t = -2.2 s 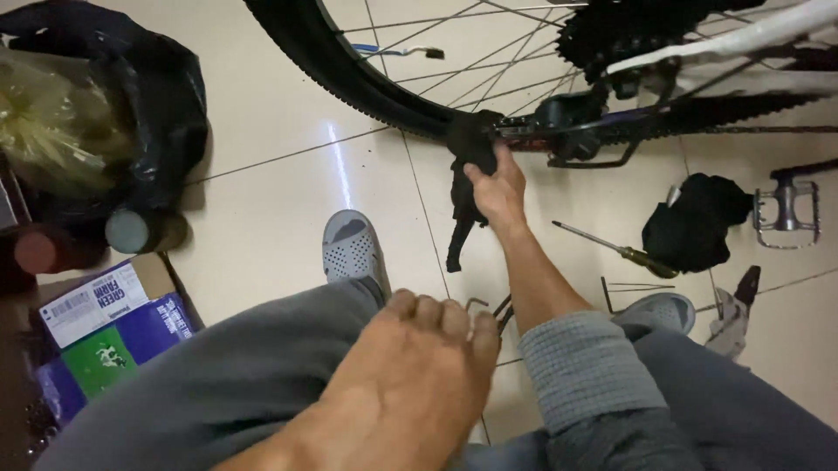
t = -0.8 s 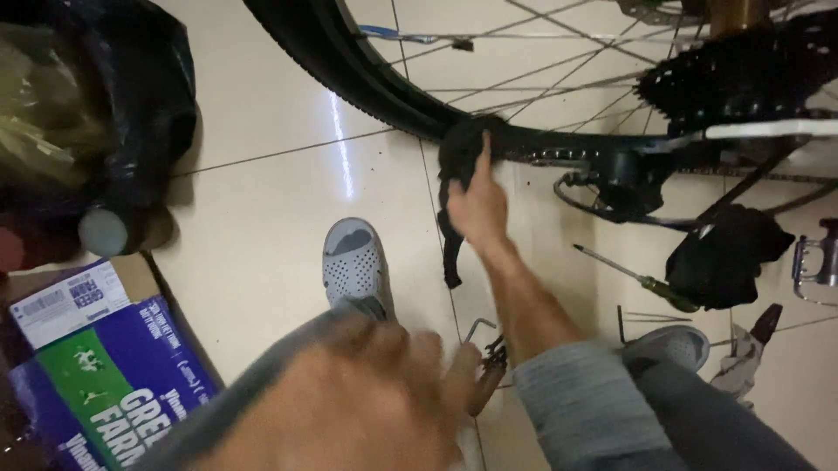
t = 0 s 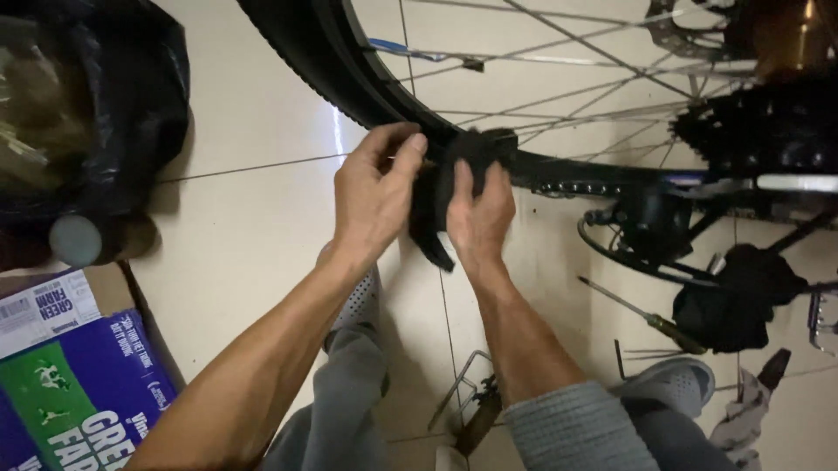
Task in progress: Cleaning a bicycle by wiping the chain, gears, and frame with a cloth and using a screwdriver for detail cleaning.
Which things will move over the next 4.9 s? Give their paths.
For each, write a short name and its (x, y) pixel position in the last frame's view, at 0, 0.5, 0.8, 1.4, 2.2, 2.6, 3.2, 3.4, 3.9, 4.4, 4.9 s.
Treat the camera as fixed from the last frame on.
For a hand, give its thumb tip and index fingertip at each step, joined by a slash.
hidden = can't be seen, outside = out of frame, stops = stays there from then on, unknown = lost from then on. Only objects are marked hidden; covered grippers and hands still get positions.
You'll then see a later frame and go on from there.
black cleaning cloth: (456, 170) (439, 170) (450, 158) (479, 145) (410, 147) (414, 132) (391, 137) (429, 149) (390, 92) (480, 110) (481, 114)
left hand: (420, 136)/(416, 126) (409, 124)/(408, 124) (424, 128)/(424, 103) (420, 123)/(428, 139) (372, 114)/(354, 127) (360, 98)/(336, 105) (364, 100)/(341, 105) (363, 99)/(337, 103) (365, 100)/(341, 104) (355, 105)/(341, 104) (358, 102)/(340, 105)
right hand: (462, 164)/(480, 158) (461, 153)/(482, 126) (465, 147)/(480, 126) (495, 139)/(521, 102) (421, 131)/(440, 98) (437, 85)/(432, 71) (395, 100)/(415, 93) (431, 133)/(460, 101) (415, 103)/(413, 34) (505, 78)/(564, 30) (522, 77)/(590, 4)

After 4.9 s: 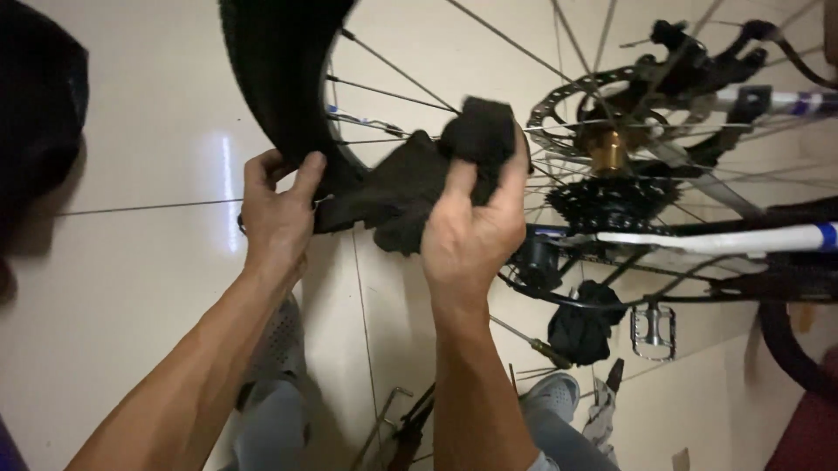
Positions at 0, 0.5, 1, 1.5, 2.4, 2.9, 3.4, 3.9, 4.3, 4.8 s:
black cleaning cloth: (432, 177) (445, 229) (491, 289) (571, 169) (532, 110) (585, 238) (628, 313) outside (653, 139) (682, 125)
left hand: (316, 154)/(289, 153) (428, 284)/(429, 255) (449, 269)/(467, 221) (554, 153)/(553, 102) (501, 74)/(483, 38) (590, 196)/(588, 206) (755, 232)/(648, 184) outside (717, 124)/(653, 91) (825, 19)/outside
right hand: (463, 155)/(504, 116) (467, 268)/(481, 198) outside outside outside outside outside outside outside outside

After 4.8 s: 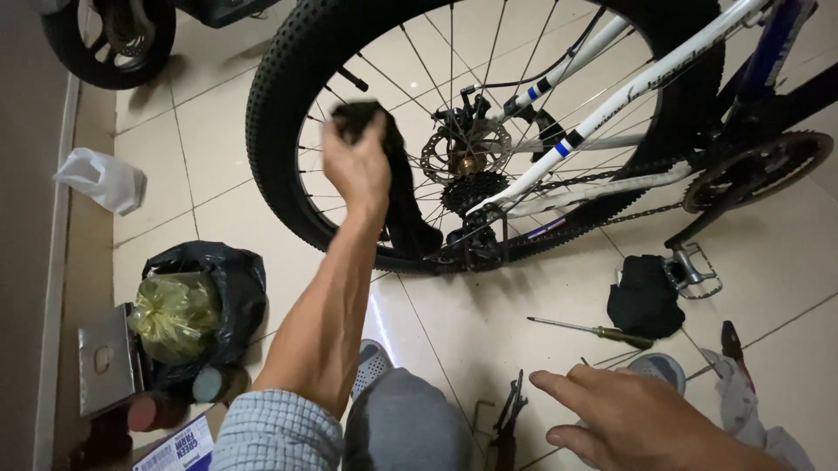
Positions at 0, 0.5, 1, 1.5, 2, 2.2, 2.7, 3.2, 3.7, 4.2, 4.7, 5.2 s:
black cleaning cloth: (384, 157) (420, 105) (457, 128) (442, 119) (472, 114) (480, 103) (487, 86) (527, 113) (577, 46) (530, 110) (545, 37) (524, 114)
left hand: (381, 115)/(357, 116) (423, 73)/(396, 60) (462, 115)/(449, 107) (442, 74)/(429, 64) (490, 111)/(472, 92) (482, 104)/(474, 82) (492, 78)/(479, 66) (541, 122)/(524, 123) (583, 56)/(570, 45) (528, 107)/(527, 104) (551, 46)/(544, 27) (530, 109)/(518, 86)
right hand: (556, 437)/(536, 377) (553, 439)/(531, 380) (557, 442)/(535, 391) (562, 444)/(540, 393) (555, 442)/(536, 395) (558, 442)/(539, 395) (551, 452)/(530, 398) (551, 458)/(528, 398) (551, 459)/(531, 401) (552, 463)/(532, 404) (558, 466)/(531, 403) (566, 407)/(548, 343)

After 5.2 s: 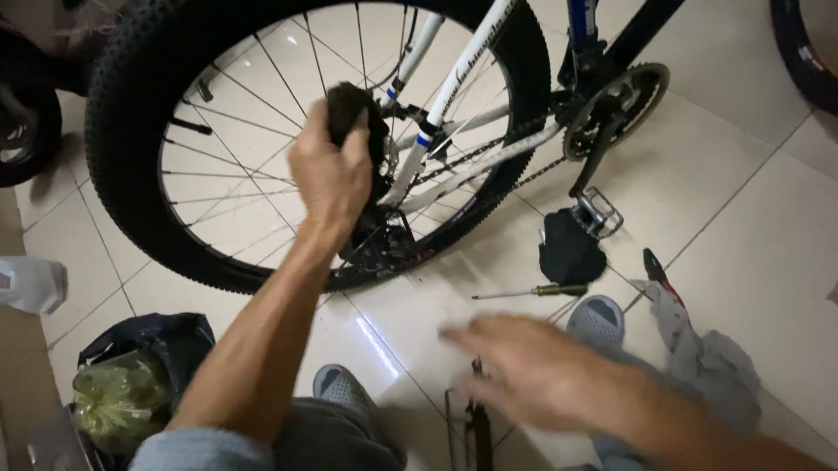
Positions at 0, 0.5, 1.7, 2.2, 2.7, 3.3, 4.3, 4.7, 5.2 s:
black cleaning cloth: (356, 124) (434, 270) (449, 281) (477, 188) (484, 72) (498, 78) (512, 95) (524, 116) (310, 294)
bicycle rear wheel: (347, 164) (347, 164) (347, 164) (347, 164) (346, 174) (344, 170) (345, 172) (336, 173) (329, 177)
left hand: (357, 119)/(343, 100) (460, 303)/(462, 259) (434, 289)/(436, 238) (275, 199)/(288, 211) (232, 210)/(256, 216) (227, 196)/(254, 190) (260, 169)/(273, 156) (210, 208)/(231, 210) (198, 206)/(222, 198)
right hand: (457, 388)/(439, 331) (421, 366)/(411, 293) (403, 321)/(443, 260) (469, 172)/(485, 142) (477, 38)/(535, 11) (501, 28)/outside (527, 36)/(528, 32) (565, 106)/(560, 95) (315, 278)/(343, 261)

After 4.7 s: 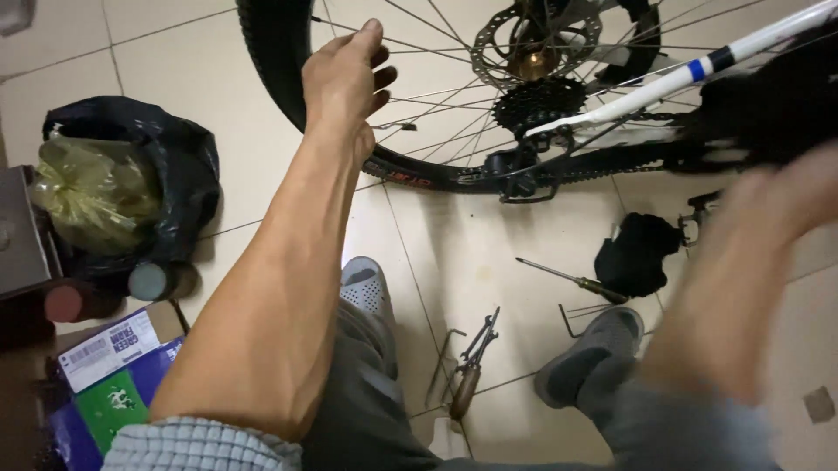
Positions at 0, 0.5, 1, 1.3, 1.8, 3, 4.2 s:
black cleaning cloth: (773, 111) (393, 187) (386, 129) (412, 131) (383, 147) (373, 123) (446, 253)
bicycle rear wheel: (533, 62) (529, 62) (527, 59) (527, 60) (530, 64) (537, 65) (486, 131)
left hand: (373, 23)/(376, 37) (367, 12)/(379, 14) (347, 11)/(374, 27) (342, 13)/(370, 29) (342, 17)/(365, 27) (363, 16)/(367, 20) (349, 74)/(331, 76)
right hand: outside/(834, 110) (415, 175)/(443, 166) (376, 138)/(379, 123) (425, 122)/(442, 110) (377, 151)/(395, 135) (363, 156)/(371, 108) (431, 282)/(435, 257)

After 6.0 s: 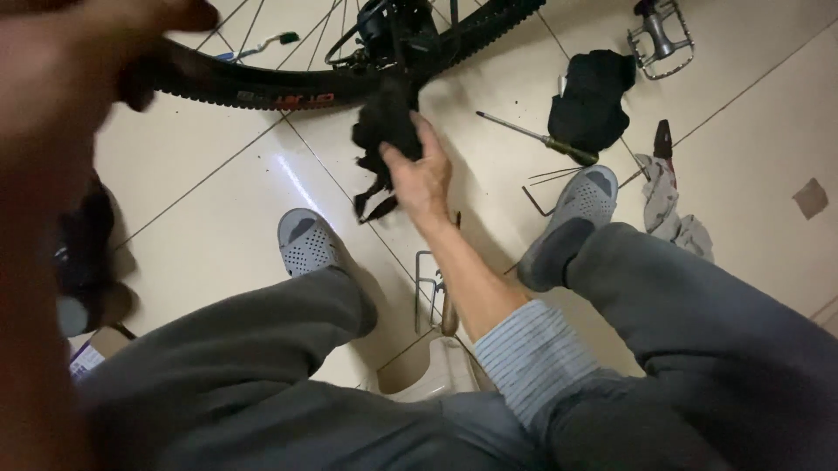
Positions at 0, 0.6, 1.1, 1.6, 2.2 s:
black cleaning cloth: (386, 128) (311, 182) (229, 222) (340, 141) (403, 260)
bicycle rear wheel: (354, 26) (371, 3) stops
left hand: (197, 6)/(208, 19) (339, 209)/(336, 146) (252, 223)/(205, 212) (352, 162)/(326, 124) (418, 237)/(416, 241)
right hand: (384, 147)/(407, 114) (318, 210)/(333, 149) unknown

